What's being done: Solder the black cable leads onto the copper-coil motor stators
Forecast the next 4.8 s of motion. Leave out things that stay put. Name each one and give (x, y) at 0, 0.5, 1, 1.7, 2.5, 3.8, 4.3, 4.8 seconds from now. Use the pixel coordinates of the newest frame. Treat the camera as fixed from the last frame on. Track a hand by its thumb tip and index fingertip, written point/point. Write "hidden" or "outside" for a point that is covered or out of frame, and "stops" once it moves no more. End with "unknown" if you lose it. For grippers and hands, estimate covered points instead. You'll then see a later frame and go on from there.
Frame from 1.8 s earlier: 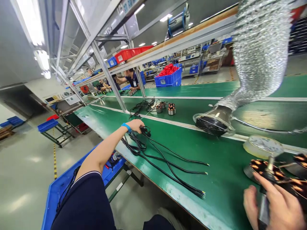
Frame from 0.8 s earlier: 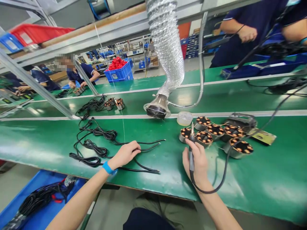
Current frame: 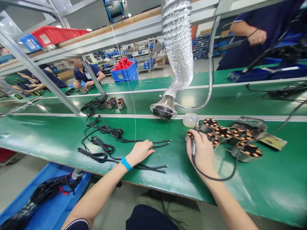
soldering iron: (194, 147) (185, 149) (173, 147) (186, 147) (182, 142) stops
copper-coil motor stator: (190, 135) hidden hidden (172, 138) (172, 141) (174, 140) stops
thin solder wire: (134, 112) (141, 107) (140, 104) (141, 103) (143, 102) (140, 102) (139, 102) (146, 104)
left hand: (154, 152)/(151, 149) (166, 155)/(163, 157) (172, 140)/(163, 146) (168, 134)/(167, 135) (163, 144)/(161, 147) (167, 137)/(165, 142) (171, 137)/(171, 144) (167, 155)/(164, 154)
right hand: (191, 139)/(191, 130) (189, 141)/(185, 131) (172, 144)/(168, 136) (182, 140)/(180, 134) (176, 146)/(174, 132) (172, 145)/(173, 133) (173, 144)/(175, 132) (172, 142)/(175, 131)

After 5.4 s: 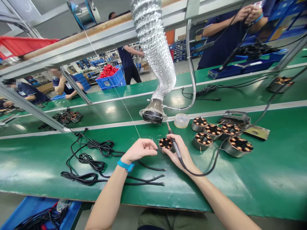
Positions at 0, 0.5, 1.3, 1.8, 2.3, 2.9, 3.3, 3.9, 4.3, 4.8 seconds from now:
soldering iron: (175, 146) (176, 150) (174, 149) (173, 151) (171, 156) (171, 152) (169, 154) (172, 152) (188, 143) (186, 145)
black power cable: (106, 148) (104, 149) (110, 146) hidden hidden hidden hidden (113, 145) (106, 148) (102, 148)
thin solder wire: (126, 107) (126, 107) (127, 109) (130, 111) (130, 111) (133, 108) (131, 109) (131, 115) (126, 113) (120, 102)
left hand: (159, 155)/(158, 152) (159, 148)/(159, 149) (159, 147)/(155, 148) (160, 150)/(153, 150) (164, 158)/(161, 161) (161, 155)/(157, 158) (162, 151)/(159, 155) (160, 147)/(157, 151) (155, 139)/(153, 143) (157, 135)/(157, 139)
right hand: (165, 148)/(167, 137) (164, 147)/(166, 138) (162, 148)/(164, 138) (161, 149)/(163, 140) (160, 153)/(159, 143) (160, 151)/(160, 141) (162, 151)/(159, 143) (164, 148)/(162, 141) (177, 137)/(173, 134) (177, 138)/(173, 137)

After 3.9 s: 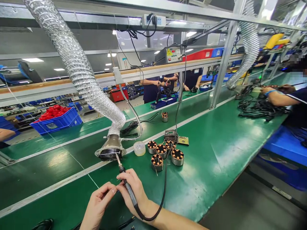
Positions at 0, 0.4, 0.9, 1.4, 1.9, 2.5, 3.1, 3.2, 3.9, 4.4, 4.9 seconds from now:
soldering iron: (129, 188) (139, 171) (138, 173) (141, 176) (140, 177) (141, 176) (140, 177) (140, 178) (141, 178) (136, 180) (121, 184)
copper-coil motor stator: hidden (127, 181) (127, 181) (127, 181) (127, 181) (127, 181) (127, 181) (127, 181) (127, 181) (127, 181) (122, 185)
black power cable: (43, 226) outside outside stops
thin solder wire: (77, 162) (71, 161) (62, 149) (63, 150) stops
left hand: (117, 188)/(116, 195) (111, 180)/(111, 186) (112, 174)/(114, 179) (112, 175)/(114, 179) (112, 175)/(114, 179) (111, 175)/(114, 179) (112, 175)/(113, 179) (112, 175)/(113, 179) (112, 174)/(113, 179) (112, 174)/(114, 180) (112, 177)/(114, 182)
right hand: (121, 187)/(117, 179) (129, 168)/(127, 166) (130, 169)/(127, 169) (131, 172)/(128, 176) (128, 176)/(125, 178) (130, 174)/(127, 176) (128, 176)/(125, 178) (128, 176)/(125, 178) (130, 175)/(126, 177) (125, 177)/(122, 177) (115, 178)/(108, 172)

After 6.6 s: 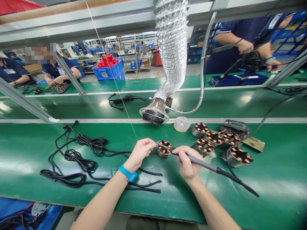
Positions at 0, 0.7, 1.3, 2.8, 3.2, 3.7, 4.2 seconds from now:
soldering iron: (194, 160) (199, 153) (193, 155) (170, 151) (168, 157) (172, 154) (174, 153)
copper-coil motor stator: (164, 149) (164, 149) (164, 149) (160, 149) (158, 150) (162, 149) (163, 149)
black power cable: (97, 145) (97, 146) (97, 146) (93, 146) (91, 147) (95, 147) (96, 148)
thin solder wire: (123, 102) (123, 102) (123, 101) (125, 95) (124, 100) (122, 100) (124, 100)
right hand: (180, 151)/(173, 154) (184, 145)/(177, 149) (181, 145)/(174, 146) (161, 145)/(159, 136) (160, 148)/(157, 142) (163, 148)/(161, 140) (165, 146)/(165, 139)

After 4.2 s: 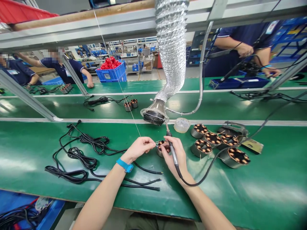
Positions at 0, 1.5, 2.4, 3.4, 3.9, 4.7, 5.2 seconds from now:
soldering iron: (173, 152) (194, 168) (199, 165) (201, 166) (200, 165) (194, 165) (178, 161)
thin solder wire: (127, 101) (124, 104) (126, 104) (125, 102) (125, 101) (130, 100) (127, 112)
right hand: (165, 145)/(165, 138) (179, 156)/(172, 159) (185, 154)/(176, 155) (187, 152)/(178, 154) (186, 153)/(177, 154) (185, 152)/(175, 152) (171, 150)/(168, 145)

